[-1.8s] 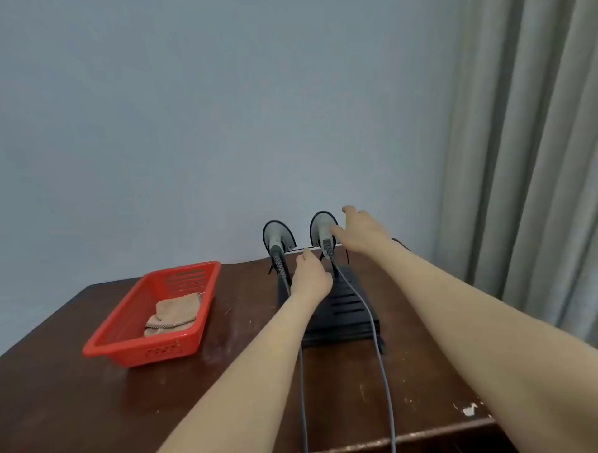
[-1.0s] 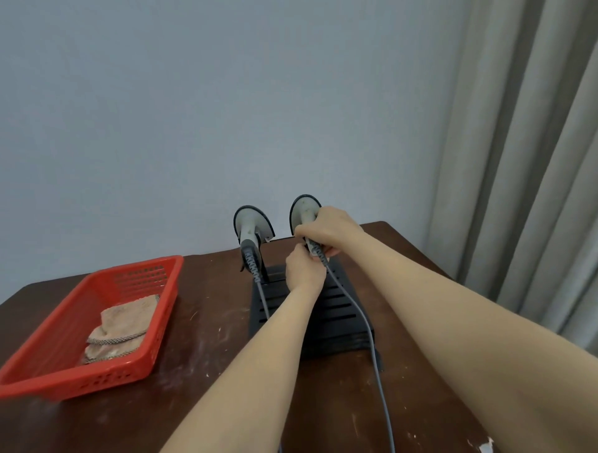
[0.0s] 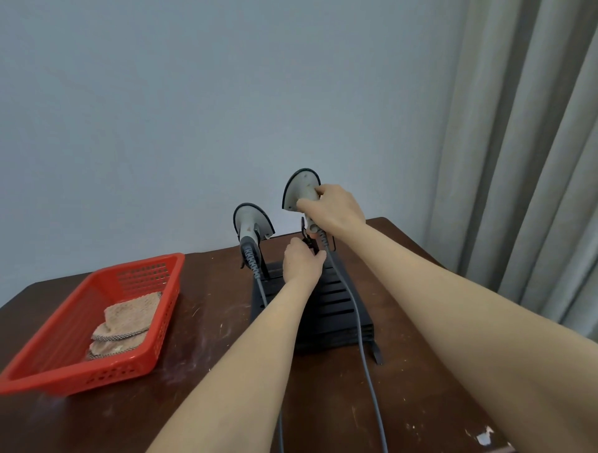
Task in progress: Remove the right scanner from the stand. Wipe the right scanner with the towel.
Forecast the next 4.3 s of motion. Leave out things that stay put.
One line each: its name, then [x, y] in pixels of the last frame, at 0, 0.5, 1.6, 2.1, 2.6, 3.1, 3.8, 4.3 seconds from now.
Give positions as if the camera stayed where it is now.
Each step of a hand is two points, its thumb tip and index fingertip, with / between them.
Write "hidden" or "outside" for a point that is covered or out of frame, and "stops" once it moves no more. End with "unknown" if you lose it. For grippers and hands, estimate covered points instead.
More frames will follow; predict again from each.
gray and black barcode scanner: [306, 197] [310, 194] [304, 231] [312, 243] [317, 261] [319, 265] [318, 266] [317, 271]
left hand: [321, 251]/[304, 250] [310, 248]/[303, 237] [273, 209]/[270, 228] [275, 213]/[278, 230] [276, 231]/[285, 243] [223, 238]/[239, 238] [219, 243]/[235, 239] [205, 235]/[236, 238]
right hand: [302, 204]/[310, 211] [308, 205]/[312, 212] [317, 263]/[304, 248] [301, 249]/[295, 264] [300, 257]/[293, 277] [300, 256]/[300, 278] [298, 255]/[300, 279] [298, 263]/[288, 287]

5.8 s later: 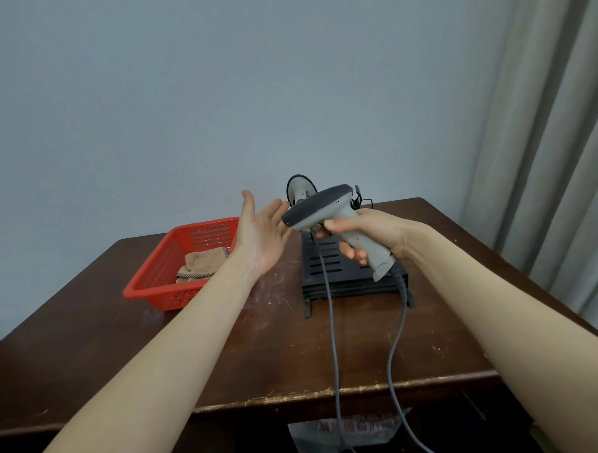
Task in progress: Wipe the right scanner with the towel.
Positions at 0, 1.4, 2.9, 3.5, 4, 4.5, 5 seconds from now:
gray and black barcode scanner: [343, 221] [301, 208] [314, 200] [379, 199] [378, 200] [376, 194] [374, 194]
beige towel with checkered trim: [203, 264] [203, 264] [239, 176] [349, 168] [384, 208] [374, 231] [385, 232]
left hand: [248, 188]/[285, 201] [222, 226]/[231, 225] [218, 161]/[217, 160] [345, 179]/[335, 183] [377, 217]/[378, 199] [369, 220]/[371, 204] [372, 230]/[383, 213]
right hand: [320, 224]/[318, 239] [282, 188]/[281, 218] [302, 174]/[292, 203] [393, 175]/[362, 201] [390, 180]/[361, 194] [384, 172]/[358, 197] [382, 175]/[366, 203]

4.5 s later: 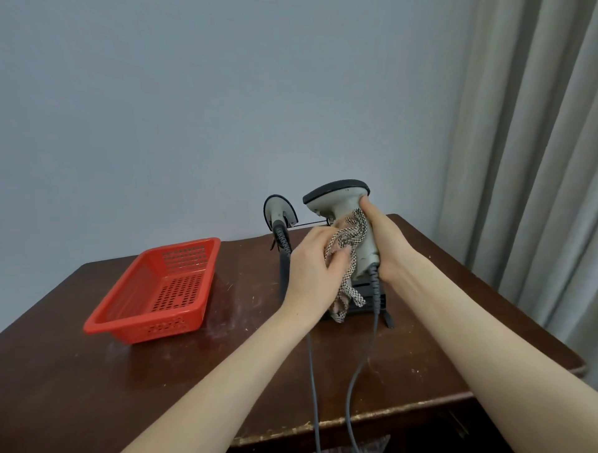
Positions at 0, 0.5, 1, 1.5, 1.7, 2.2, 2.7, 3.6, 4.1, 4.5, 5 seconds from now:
gray and black barcode scanner: [350, 216] [348, 216] [350, 222] [343, 229] [337, 227] [332, 231] [332, 232] [323, 232] [334, 236] [334, 231] [332, 214]
beige towel with checkered trim: [347, 259] [358, 260] [343, 272] [332, 235] [335, 225] [327, 192] [326, 192] [303, 230] [328, 210] [332, 198] [351, 238]
left hand: [344, 243]/[346, 227] [347, 253]/[358, 235] [339, 250]/[356, 252] [315, 218]/[314, 200] [347, 229]/[336, 205] [333, 202]/[339, 191] [324, 204]/[321, 182] [301, 212]/[299, 202] [321, 211]/[326, 200] [321, 200]/[325, 181] [345, 231]/[352, 222]
right hand: [357, 194]/[333, 219] [356, 197]/[341, 226] [358, 203]/[334, 226] [340, 212]/[323, 223] [341, 209]/[320, 220] [330, 210]/[318, 225] [331, 208]/[318, 224] [325, 217]/[318, 233] [331, 216]/[323, 230] [331, 209]/[318, 226] [339, 211]/[330, 221]

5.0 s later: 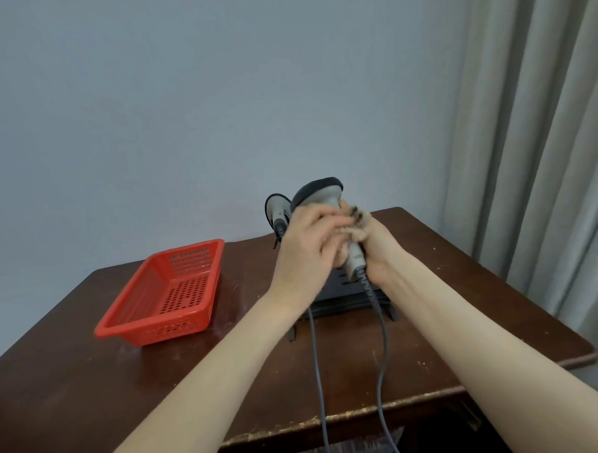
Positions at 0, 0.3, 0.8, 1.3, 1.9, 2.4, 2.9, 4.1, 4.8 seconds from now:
gray and black barcode scanner: [330, 211] [328, 217] [332, 218] [338, 216] [338, 218] [337, 224] [335, 224] [315, 215] [293, 229]
beige towel with checkered trim: [348, 234] [350, 252] [363, 259] [363, 266] [321, 238] [323, 223] [321, 221] [328, 234] [370, 209]
left hand: [343, 227]/[349, 218] [350, 245]/[358, 234] [360, 255]/[365, 242] [362, 264]/[365, 251] [319, 221]/[321, 216] [322, 203]/[323, 196] [315, 198]/[315, 192] [307, 232]/[319, 231] [281, 204]/[314, 223]
right hand: [337, 207]/[328, 217] [338, 208]/[331, 228] [338, 205]/[329, 229] [346, 200]/[334, 226] [338, 195]/[314, 219] [329, 199]/[314, 216] [326, 202]/[314, 215] [328, 205]/[324, 200] [384, 175]/[381, 179]

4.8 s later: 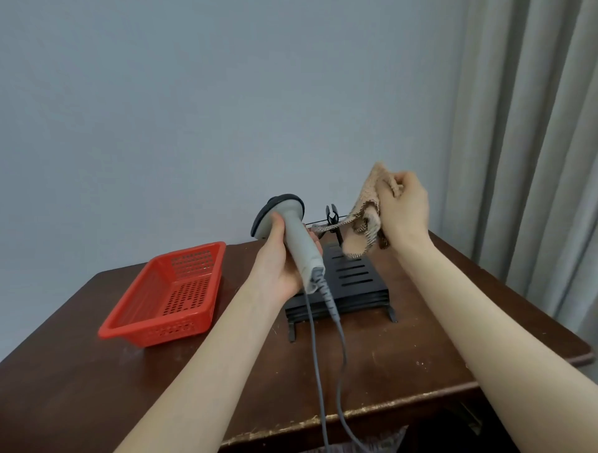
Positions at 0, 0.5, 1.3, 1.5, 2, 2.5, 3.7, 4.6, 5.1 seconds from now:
gray and black barcode scanner: [293, 231] [308, 234] [320, 240] [314, 244] [322, 245] [313, 240] [302, 226] [314, 230] [314, 227]
beige towel with checkered trim: [368, 211] [330, 226] [340, 233] [347, 247] [340, 227] [334, 232] [392, 320] [362, 298] [367, 289]
left hand: [282, 206]/[314, 225] [292, 213]/[329, 238] [333, 212]/[353, 222] [322, 230]/[332, 248] [334, 228]/[352, 236] [319, 211]/[342, 220] [312, 203]/[329, 219] [327, 215]/[341, 230] [337, 247]/[341, 247]
right hand: [382, 178]/[379, 181] [331, 213]/[311, 213] [310, 199]/[304, 191] [333, 216]/[333, 222] [317, 210]/[306, 198] [319, 224]/[315, 219] [346, 279]/[346, 289] [309, 249]/[327, 259] [333, 246]/[331, 248]

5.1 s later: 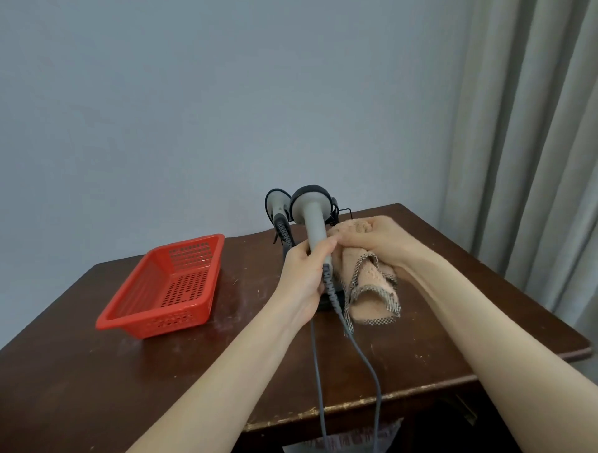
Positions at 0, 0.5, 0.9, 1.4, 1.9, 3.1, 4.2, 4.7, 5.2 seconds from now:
beige towel with checkered trim: [367, 282] [344, 258] [345, 248] [352, 232] [351, 234] [366, 313] [348, 278] [348, 219] [351, 225]
left hand: [337, 239]/[341, 240] [305, 215]/[345, 237] [307, 216]/[343, 236] [310, 220]/[332, 240] [322, 223]/[337, 240] [297, 217]/[314, 235] [302, 218]/[338, 231] [325, 233]/[330, 238] [311, 229]/[326, 238]
right hand: [333, 238]/[332, 240] [332, 242]/[323, 240] [323, 221]/[317, 217] [355, 204]/[350, 198] [339, 200]/[344, 200] [328, 283]/[325, 278] [323, 248]/[311, 244] [348, 192]/[335, 181] [355, 196]/[343, 194]

